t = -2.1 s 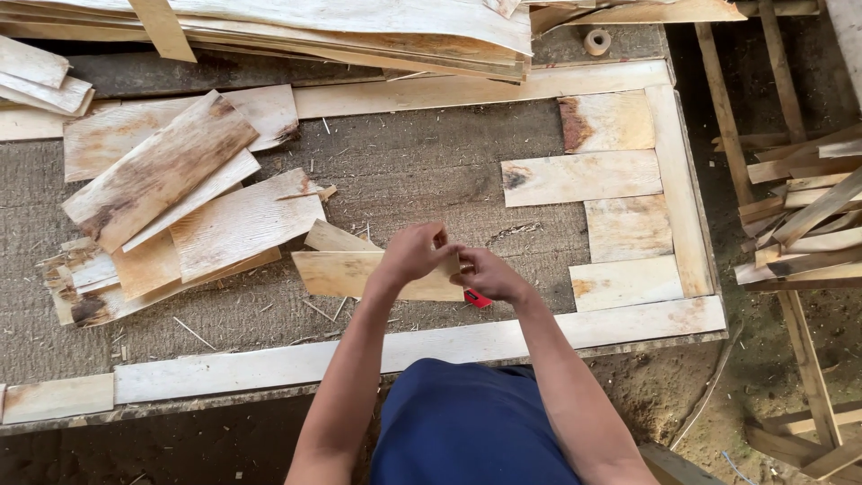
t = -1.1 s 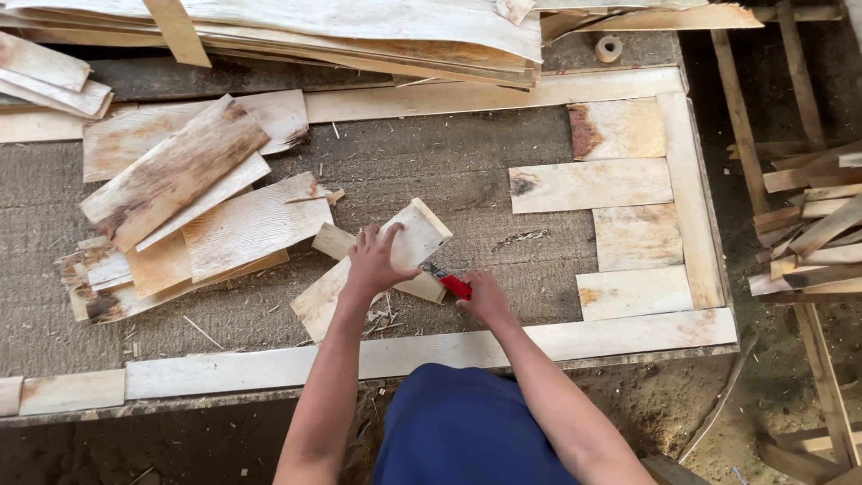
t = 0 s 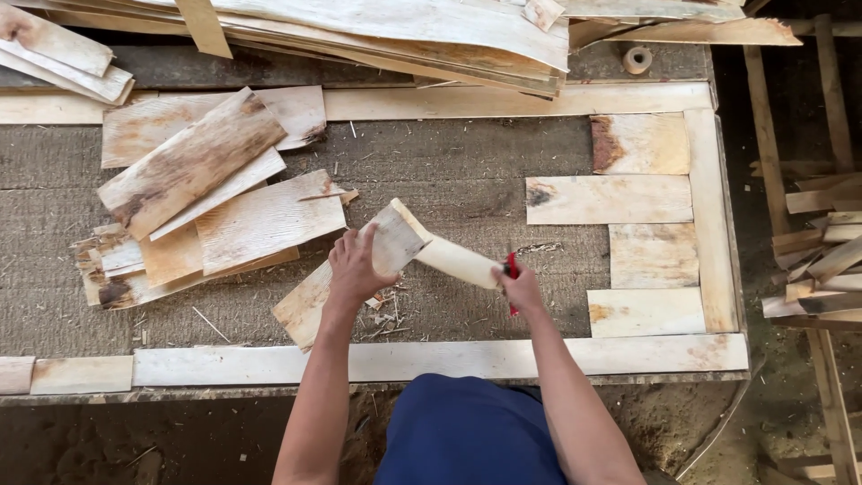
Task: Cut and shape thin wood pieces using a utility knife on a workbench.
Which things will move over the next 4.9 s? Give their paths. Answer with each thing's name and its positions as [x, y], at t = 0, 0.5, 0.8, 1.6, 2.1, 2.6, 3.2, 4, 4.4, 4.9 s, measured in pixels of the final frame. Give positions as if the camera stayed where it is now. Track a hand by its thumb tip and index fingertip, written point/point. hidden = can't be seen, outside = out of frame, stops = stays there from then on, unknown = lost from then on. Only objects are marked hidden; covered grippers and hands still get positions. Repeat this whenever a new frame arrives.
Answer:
wide rectangular wood veneer piece: [353, 273] [384, 299] [401, 286] [412, 273] stops
red utility knife: [512, 276] [476, 230] [500, 253] [505, 254] [478, 243] [480, 241] [479, 244] [484, 262] [488, 269] [494, 280]
narrow wood veneer strip: [442, 255] [365, 196] [316, 208] stops
left hand: [399, 281]/[376, 226] [428, 317]/[421, 263] [445, 310]/[446, 254] [453, 295]/[456, 246] [460, 283]/[454, 244] stops
right hand: [487, 270]/[494, 268] [436, 231]/[443, 220] [471, 272]/[483, 265] [488, 267]/[496, 260] [475, 262]/[485, 266] [479, 256]/[488, 261] [477, 263]/[486, 270] [485, 278]/[493, 284] [488, 287]/[496, 294] [492, 295]/[498, 302]

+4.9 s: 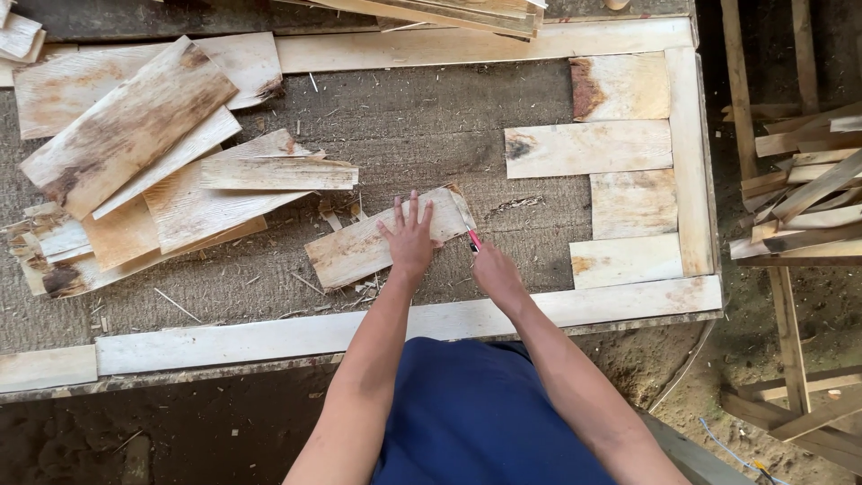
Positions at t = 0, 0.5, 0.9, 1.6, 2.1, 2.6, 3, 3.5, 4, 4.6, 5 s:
wide rectangular wood veneer piece: [385, 240] [388, 240] [385, 238] [382, 240] [384, 240] [385, 240] [383, 242] [383, 240] [388, 240] [427, 207] [372, 225]
red utility knife: [475, 241] [479, 250] [464, 217] [456, 205] [464, 219] [490, 233] [488, 213] [382, 172] [498, 231] [444, 233] [420, 247]
small wood veneer offcut: hidden hidden hidden hidden [466, 209] [466, 209] [466, 216] [335, 207] [189, 197] stops
left hand: [437, 244]/[430, 205] [438, 243]/[431, 204] [436, 244]/[431, 205] [437, 244]/[430, 205] [437, 246]/[430, 207] [434, 245]/[430, 206] [436, 248]/[430, 207] [438, 243]/[428, 208] [442, 246]/[435, 206] [429, 195]/[438, 161] [313, 178]/[366, 145]
right hand: [474, 257]/[480, 263] [478, 265]/[488, 271] [459, 231]/[468, 238] [453, 218]/[463, 226] [461, 238]/[468, 244] [476, 253]/[484, 256] [469, 235]/[483, 233] [389, 172]/[397, 183] [487, 243]/[504, 237] [442, 250]/[451, 234] [408, 254]/[400, 251]

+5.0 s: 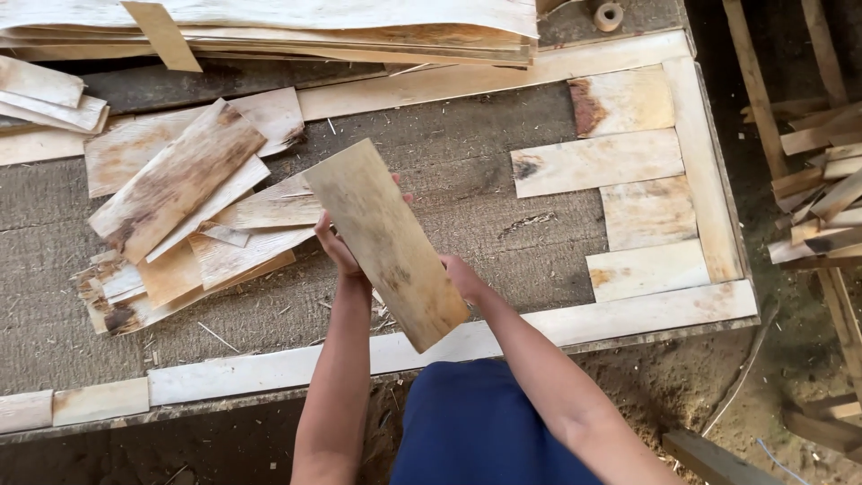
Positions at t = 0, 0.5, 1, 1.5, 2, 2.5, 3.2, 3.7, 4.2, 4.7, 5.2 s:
wide rectangular wood veneer piece: [385, 242] [392, 232] [486, 267] [510, 281] [514, 281] [516, 285] stops
red utility knife: [437, 264] [407, 282] stops
left hand: [329, 202]/[376, 171] [362, 210]/[376, 189] [402, 258]/[389, 248] [444, 295]/[431, 282] [449, 301]/[436, 287] [447, 307]/[438, 293] [451, 311]/[443, 297] [449, 311]/[444, 300] [465, 324]/[445, 296] stops
right hand: [424, 270]/[417, 268] [496, 252]/[471, 266] [552, 276]/[566, 262] [597, 274]/[587, 264] [594, 274]/[587, 272] [596, 279]/[590, 273] stops

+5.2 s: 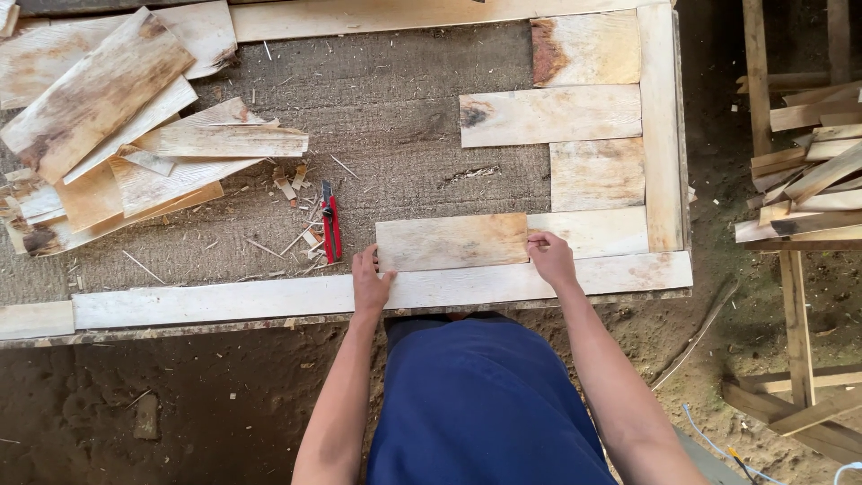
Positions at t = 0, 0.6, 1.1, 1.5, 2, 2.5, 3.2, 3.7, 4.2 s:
wide rectangular wood veneer piece: [451, 242] [458, 231] [330, 168] [252, 160] [230, 161] [308, 159] [382, 172] [377, 170] [375, 168]
red utility knife: [331, 226] [331, 226] [329, 221] [327, 217] [325, 212] [371, 198] [451, 173] [427, 152] [383, 102]
left hand: [395, 275]/[376, 247] [400, 262]/[377, 247] [337, 199]/[330, 185] [244, 174]/[237, 156] [200, 173]/[209, 160] [271, 171]/[282, 160] [371, 188]/[346, 170] [387, 180]/[373, 138] [386, 179]/[371, 136]
right hand: [529, 248]/[526, 240] [533, 221]/[530, 218] [388, 243]/[390, 211] [342, 241]/[360, 236] [309, 235]/[331, 248] [367, 206]/[370, 212] [429, 187]/[437, 207] [418, 153]/[421, 168] [371, 109]/[389, 117]

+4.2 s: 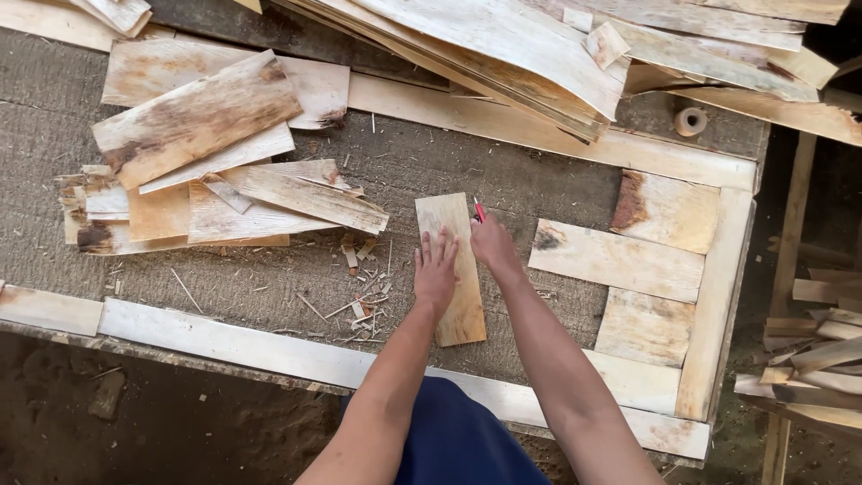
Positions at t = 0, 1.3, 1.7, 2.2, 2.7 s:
red utility knife: [480, 214] [475, 245] [478, 264] [485, 290] [493, 332]
right hand: [469, 221]/[479, 227] [463, 260]/[474, 266] [470, 275]/[479, 280] [476, 301]/[486, 307] [484, 342]/[492, 349]

